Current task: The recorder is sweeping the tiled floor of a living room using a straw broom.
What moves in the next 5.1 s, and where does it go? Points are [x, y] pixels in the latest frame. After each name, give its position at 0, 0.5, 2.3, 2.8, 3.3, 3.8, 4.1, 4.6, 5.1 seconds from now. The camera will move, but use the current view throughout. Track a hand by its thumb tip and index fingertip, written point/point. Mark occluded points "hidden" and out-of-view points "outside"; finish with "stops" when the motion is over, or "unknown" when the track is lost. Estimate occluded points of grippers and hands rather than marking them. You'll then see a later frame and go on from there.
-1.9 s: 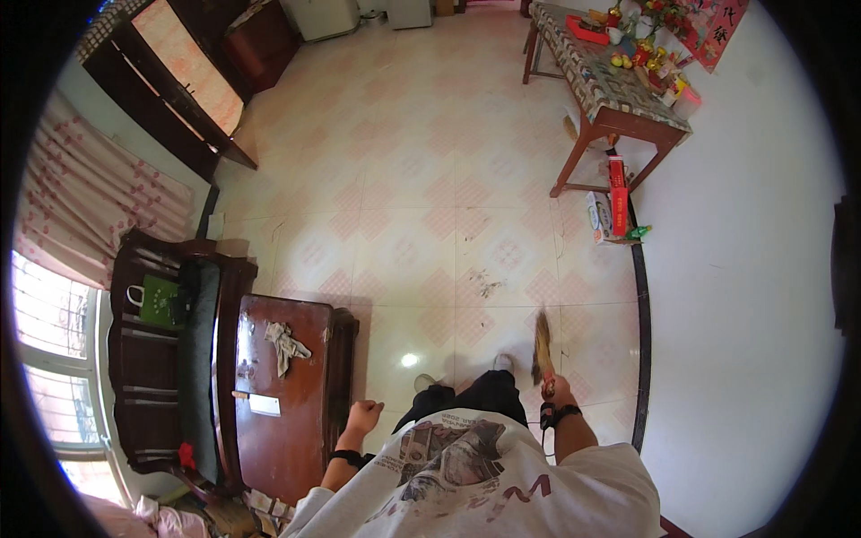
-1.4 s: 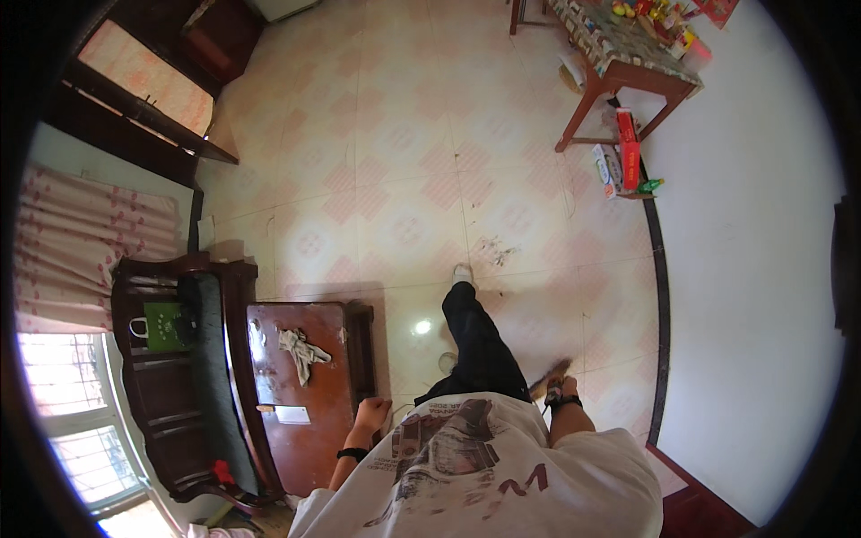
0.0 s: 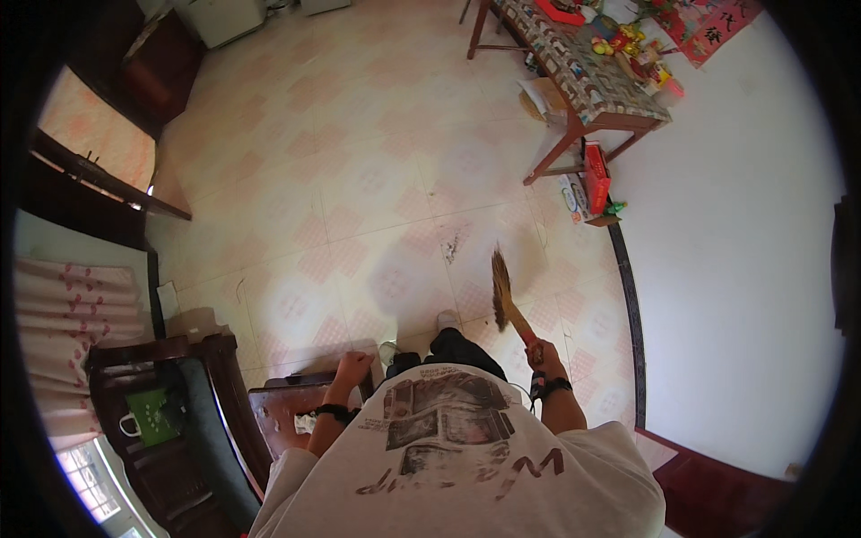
straw broom with red handle band: [507, 303] [515, 386] [373, 305] [397, 300] [417, 163] [487, 181] [510, 192] [535, 118] [538, 130]
left hand: [372, 360]/[366, 367] [348, 370]/[344, 376] [446, 405]/[454, 411] [507, 416]/[518, 419] [429, 337]/[438, 352] [390, 325]/[393, 334] [360, 258]/[358, 271] [382, 260]/[377, 271] [457, 205]/[454, 213]
right hand: [539, 338]/[533, 342] [532, 394]/[528, 396] [408, 292]/[413, 294] [427, 280]/[432, 281] [442, 186]/[449, 189] [514, 188]/[513, 190] [541, 190]/[537, 192] [542, 139]/[541, 140] [534, 151]/[535, 150]

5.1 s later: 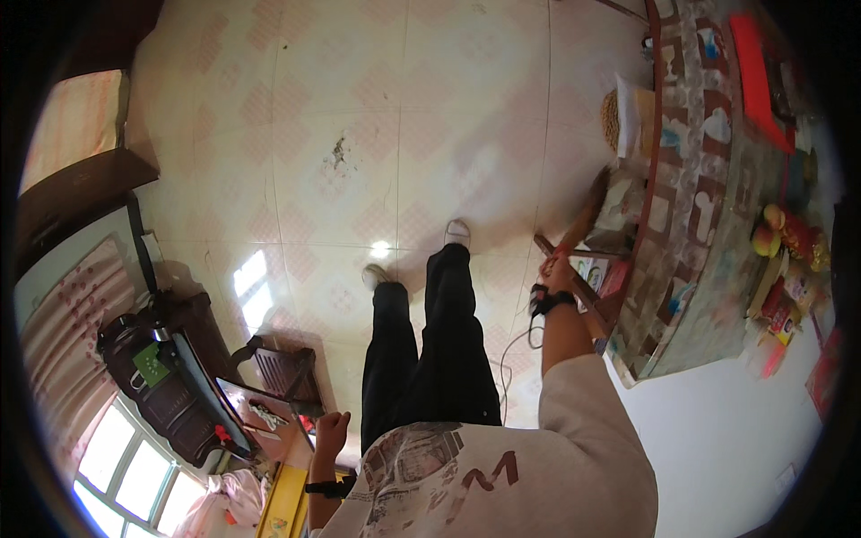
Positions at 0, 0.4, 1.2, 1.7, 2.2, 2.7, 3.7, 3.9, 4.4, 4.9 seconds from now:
straw broom with red handle band: [581, 223] [458, 198] [286, 245] [171, 288] [172, 340] [187, 401] [253, 425] [254, 417] [221, 379] [196, 382]
left hand: [345, 415]/[337, 428] [338, 395]/[331, 410] [334, 399]/[343, 400] [267, 396]/[278, 398] [283, 377]/[292, 382] [224, 415]/[230, 415] [186, 380]/[183, 378] [184, 374]/[182, 371] [169, 317]/[170, 314] [149, 308]/[141, 302]
right hand: [553, 253]/[552, 258] [450, 247]/[444, 254] [309, 227]/[303, 239] [171, 266]/[178, 274] [172, 338]/[175, 330] [179, 393]/[181, 388] [247, 411]/[246, 408] [240, 398]/[238, 396] [201, 356]/[201, 352] [180, 372]/[179, 368]

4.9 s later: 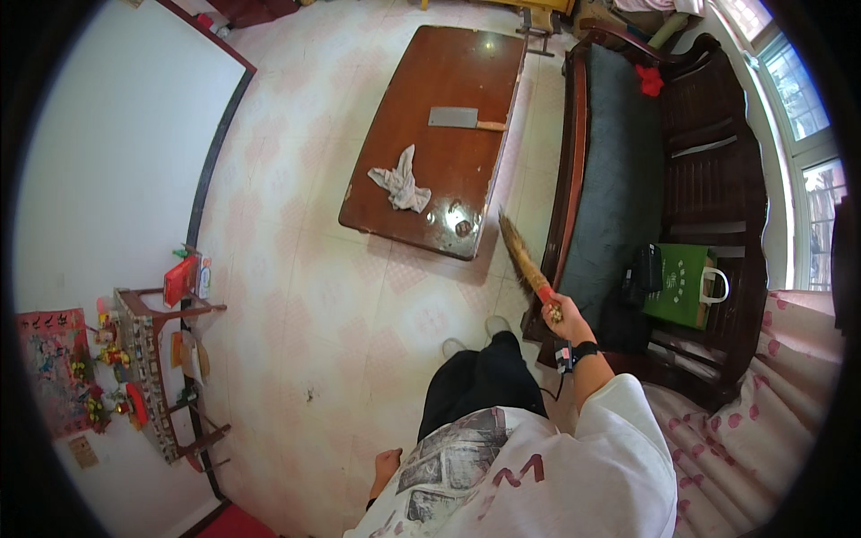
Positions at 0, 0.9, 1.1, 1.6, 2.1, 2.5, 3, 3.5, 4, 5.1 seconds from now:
straw broom with red handle band: [526, 264] [501, 307] [484, 328] [418, 408] [440, 413] [474, 353] [364, 416] [423, 485] [494, 456] [366, 460]
left hand: [399, 450]/[399, 463] [494, 499]/[499, 507] [499, 510]/[504, 516] [509, 531]/[516, 537] [473, 504]/[480, 504] [484, 508]/[491, 508] [543, 489]/[556, 489] [569, 430]/[572, 428] [574, 427]/[585, 417] [525, 440]/[530, 434]
right hand: [550, 292]/[548, 300] [515, 336]/[514, 343] [501, 349]/[502, 357] [441, 413]/[447, 418] [486, 381]/[494, 389] [478, 347]/[480, 352] [389, 407]/[393, 410] [444, 470]/[450, 465] [475, 444]/[474, 444] [370, 448]/[371, 446]

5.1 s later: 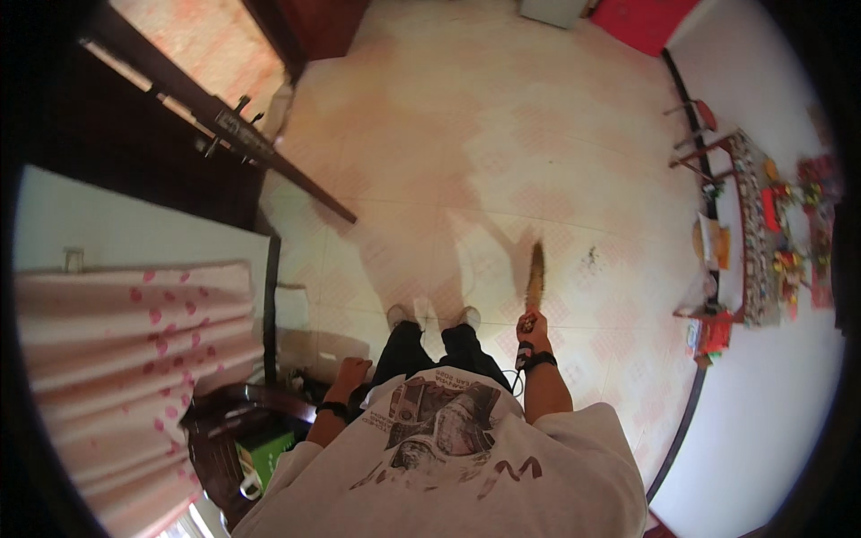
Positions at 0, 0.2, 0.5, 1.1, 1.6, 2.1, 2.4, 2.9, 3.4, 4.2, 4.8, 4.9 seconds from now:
straw broom with red handle band: [535, 285] [497, 302] [454, 307] [549, 279] [611, 284] [624, 328] [639, 280] [633, 216] [656, 276] [662, 230] [647, 193] [651, 198]
small pile of dark debris: [591, 257] [591, 257] [591, 257] [591, 257] [591, 257] [591, 257] [591, 257] [578, 217] stops
left hand: [369, 370]/[365, 373] [366, 360]/[365, 361] [352, 350]/[356, 346] [402, 354]/[395, 354] [458, 311]/[459, 310] [539, 254]/[524, 258] [508, 293]/[500, 293] [565, 266]/[552, 271] [539, 238]/[528, 240] [619, 232]/[613, 236] [590, 238]/[581, 248] [588, 233]/[578, 242]
right hand: [531, 308]/[530, 311] [511, 322]/[513, 327] [481, 323]/[479, 328] [560, 307]/[559, 313] [609, 320]/[610, 326] [628, 346]/[629, 347] [625, 288]/[626, 289] [631, 243]/[633, 246] [659, 310]/[659, 308] [647, 238]/[649, 234] [668, 218]/[669, 223] [674, 223]/[675, 225]

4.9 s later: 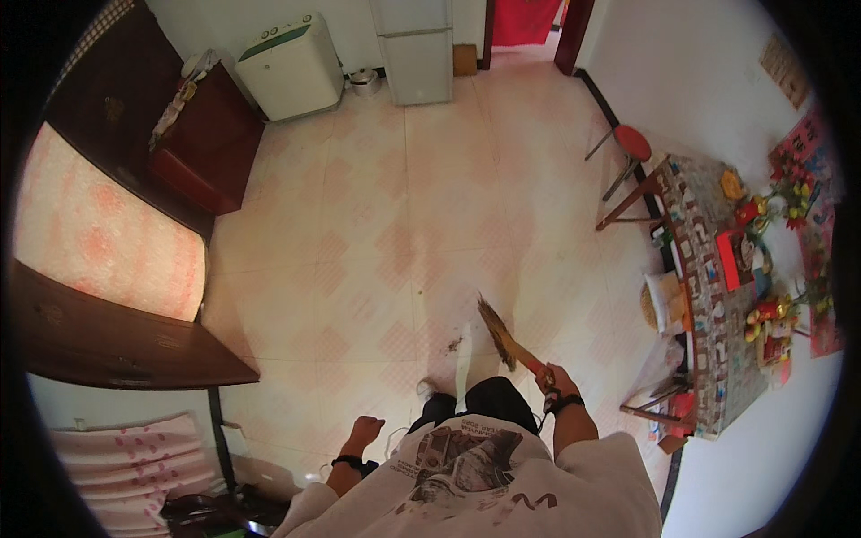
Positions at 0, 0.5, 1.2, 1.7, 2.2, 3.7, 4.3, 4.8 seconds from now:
straw broom with red handle band: [506, 340] [577, 340] [560, 259] [521, 168] [475, 123] [397, 93] [417, 78] [393, 91]
left hand: [383, 421]/[378, 427] [414, 370]/[408, 375] [444, 298]/[441, 307] [435, 188]/[432, 200] [420, 193]/[420, 203] [448, 105]/[456, 106] [438, 112]/[446, 113] [448, 103]/[458, 103]
right hand: [549, 362]/[546, 369] [592, 344]/[583, 349] [583, 260]/[583, 259] [550, 176]/[545, 175] [497, 119]/[494, 118] [414, 98]/[417, 98] [432, 72]/[430, 72] [406, 94]/[402, 92]

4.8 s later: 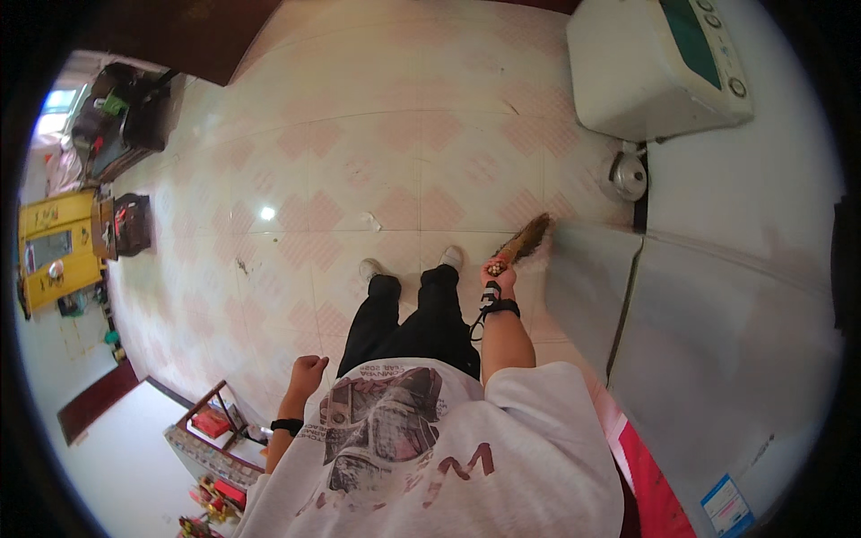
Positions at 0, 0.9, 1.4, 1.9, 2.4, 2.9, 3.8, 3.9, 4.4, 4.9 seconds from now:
straw broom with red handle band: [521, 243] [319, 235] [260, 260] [448, 190] [539, 123] [440, 146] [261, 237] [266, 221] [447, 101] [536, 95]
left hand: [325, 360]/[317, 374] [303, 402]/[303, 414] [299, 399]/[301, 408] [292, 324]/[292, 337] [336, 308]/[327, 326] [344, 328]/[342, 345] [314, 381]/[321, 392] [315, 370]/[321, 381] [306, 248]/[307, 262] [315, 179]/[314, 191]
right hand: [509, 265]/[505, 261] [333, 261]/[327, 269] [299, 258]/[299, 265] [483, 206]/[480, 218] [545, 152]/[537, 158] [445, 191]/[433, 199] [298, 215]/[298, 220] [312, 201]/[312, 212] [463, 120]/[464, 126] [555, 114]/[550, 114]

